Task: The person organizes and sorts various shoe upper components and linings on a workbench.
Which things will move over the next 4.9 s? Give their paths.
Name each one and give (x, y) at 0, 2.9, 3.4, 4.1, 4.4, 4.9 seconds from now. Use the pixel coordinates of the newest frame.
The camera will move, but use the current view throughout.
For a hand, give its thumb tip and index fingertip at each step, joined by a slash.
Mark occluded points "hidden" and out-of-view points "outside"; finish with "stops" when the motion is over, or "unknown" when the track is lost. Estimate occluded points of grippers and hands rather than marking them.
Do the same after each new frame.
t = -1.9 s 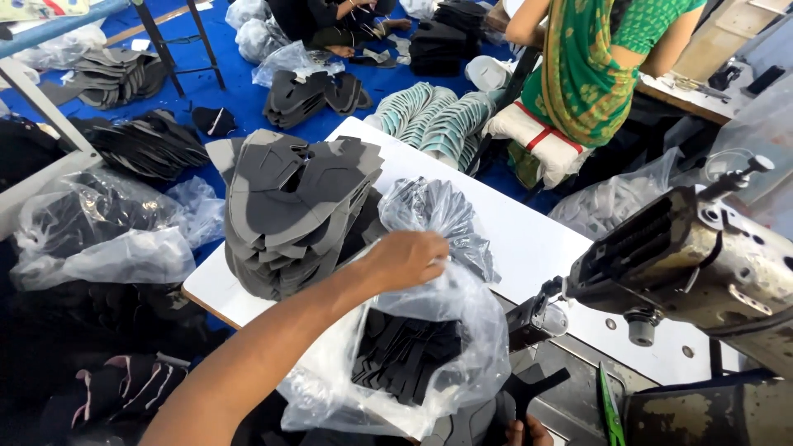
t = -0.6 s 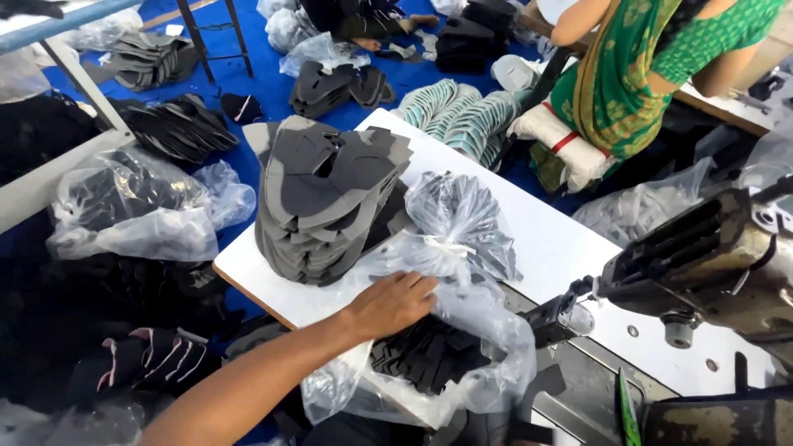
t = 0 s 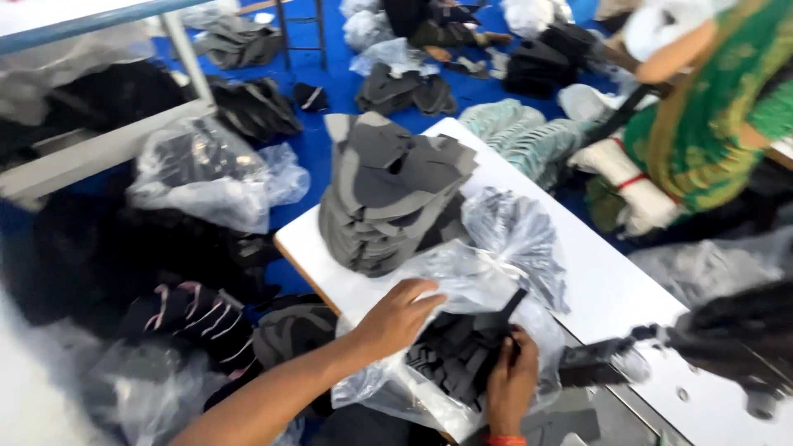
small dark Y-shaped overlay piece: (498, 322) hidden (475, 425) (451, 374) (459, 384) (512, 444)
black and grey shoe upper: hidden (553, 431) (539, 440) (539, 440) (539, 440) outside
left hand: (419, 316)/(439, 300) outside/(532, 424) (481, 444)/(493, 430) (441, 388)/(456, 390) (449, 398)/(455, 386) outside

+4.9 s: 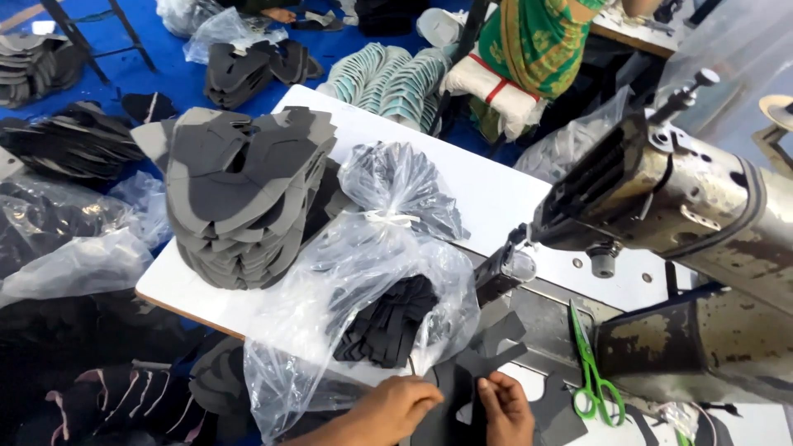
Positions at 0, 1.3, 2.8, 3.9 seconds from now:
small dark Y-shaped overlay piece: (461, 374) (474, 350) (464, 339) hidden
black and grey shoe upper: (456, 403) (460, 394) (445, 393) (342, 378)
left hand: (431, 400)/(434, 397) (476, 379)/(474, 345) (451, 345)/(445, 348) (335, 323)/(345, 314)
right hand: (483, 383)/(489, 376) (486, 368)/(492, 351) (483, 381)/(483, 364) (419, 332)/(414, 322)

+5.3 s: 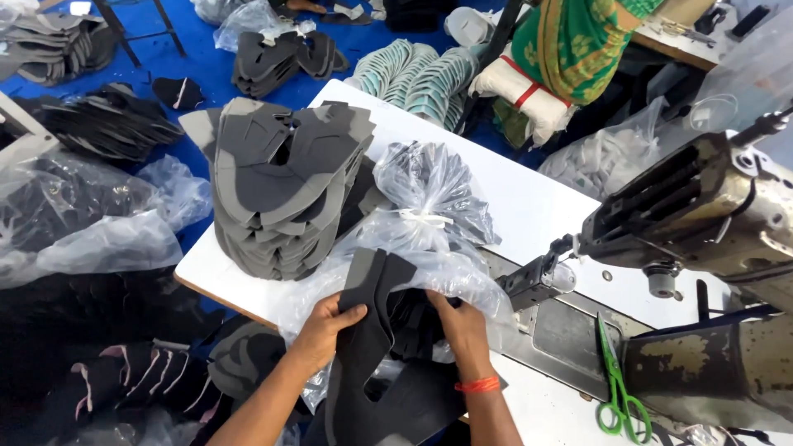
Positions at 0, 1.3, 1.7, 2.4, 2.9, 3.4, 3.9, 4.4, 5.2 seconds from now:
open clear plastic bag: (409, 282) (397, 277) (399, 274) (405, 265) (406, 266) (411, 271) (439, 295) stops
black and grey shoe upper: (362, 359) (376, 359) (378, 359) (379, 350) (383, 345) (389, 349) (407, 384) (409, 384) (415, 384)
large bundle of dark overlay pieces: (415, 322) (414, 326) (417, 326) (426, 322) (425, 326) (430, 331) (458, 397) (470, 382) (480, 393)
left hand: (362, 310)/(368, 304) (385, 323)/(374, 292) (387, 322)/(372, 290) (387, 321)/(367, 289) (386, 325)/(376, 294) (390, 322)/(377, 291) (413, 366)/(420, 343) (431, 351)/(431, 318) (439, 363)/(447, 340)
right hand: (433, 292)/(446, 288) (419, 293)/(424, 276) (430, 305)/(421, 281) (432, 284)/(422, 279) (420, 296)/(416, 277) (431, 306)/(419, 282) (469, 323)/(457, 323) (478, 343)/(478, 349) (476, 339)/(471, 334)

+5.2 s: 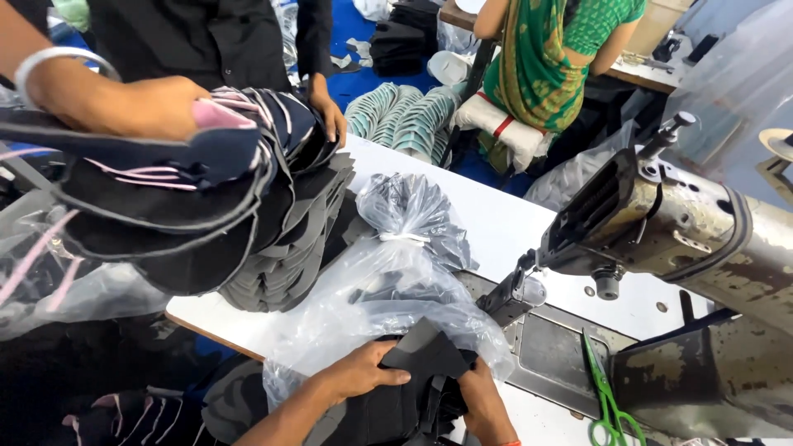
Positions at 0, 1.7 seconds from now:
black and grey shoe upper: (387, 403) (453, 444)
left hand: (407, 380)/(417, 358) outside/(472, 441)
right hand: (446, 355)/(444, 351) (464, 408)/(463, 409)

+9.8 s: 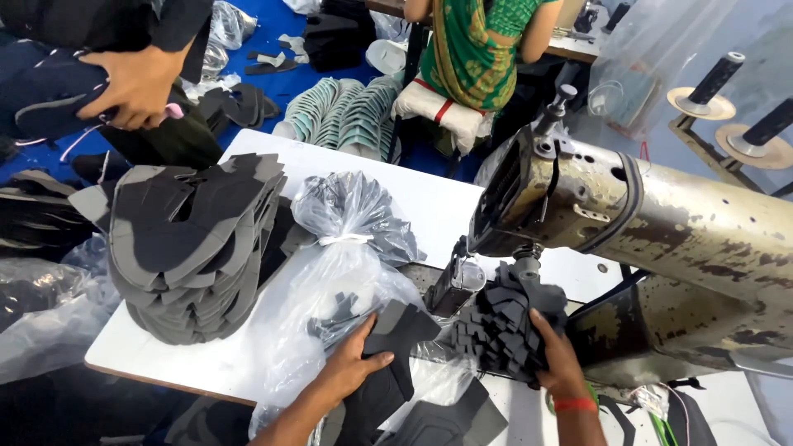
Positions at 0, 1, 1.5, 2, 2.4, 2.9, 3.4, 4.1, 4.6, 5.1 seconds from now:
open clear plastic bag: (341, 322) (341, 322) (341, 322) (341, 322) (342, 320) (350, 316) (348, 323) (357, 327) (363, 324) (363, 324)
black and grey shoe upper: (378, 390) (376, 388) (352, 399) (317, 402) (322, 399) (325, 392) (320, 396) (309, 392) (313, 376) (312, 379)
large bundle of dark overlay pieces: (508, 325) (512, 311) (485, 332) stops
small handful of dark overlay pieces: (337, 320) (337, 320) (337, 320) (337, 320) (337, 320) hidden hidden hidden (526, 338) (492, 318)
left hand: (392, 356)/(375, 315) (391, 357)/(387, 326) (357, 377)/(344, 326) (317, 378)/(315, 367) (321, 378)/(326, 353) (327, 374)/(334, 355) (326, 374)/(330, 358) (316, 365)/(322, 348) (319, 346)/(324, 338) (318, 351)/(323, 338)
right hand: (534, 314)/(527, 314) (479, 320)/(496, 291) (472, 358)/(473, 342) (373, 376)/(368, 344) (334, 362)/(330, 336) (343, 365)/(339, 353) (354, 373)/(341, 354) (371, 380)/(360, 365) (534, 354)/(538, 328) (535, 339)/(526, 296)

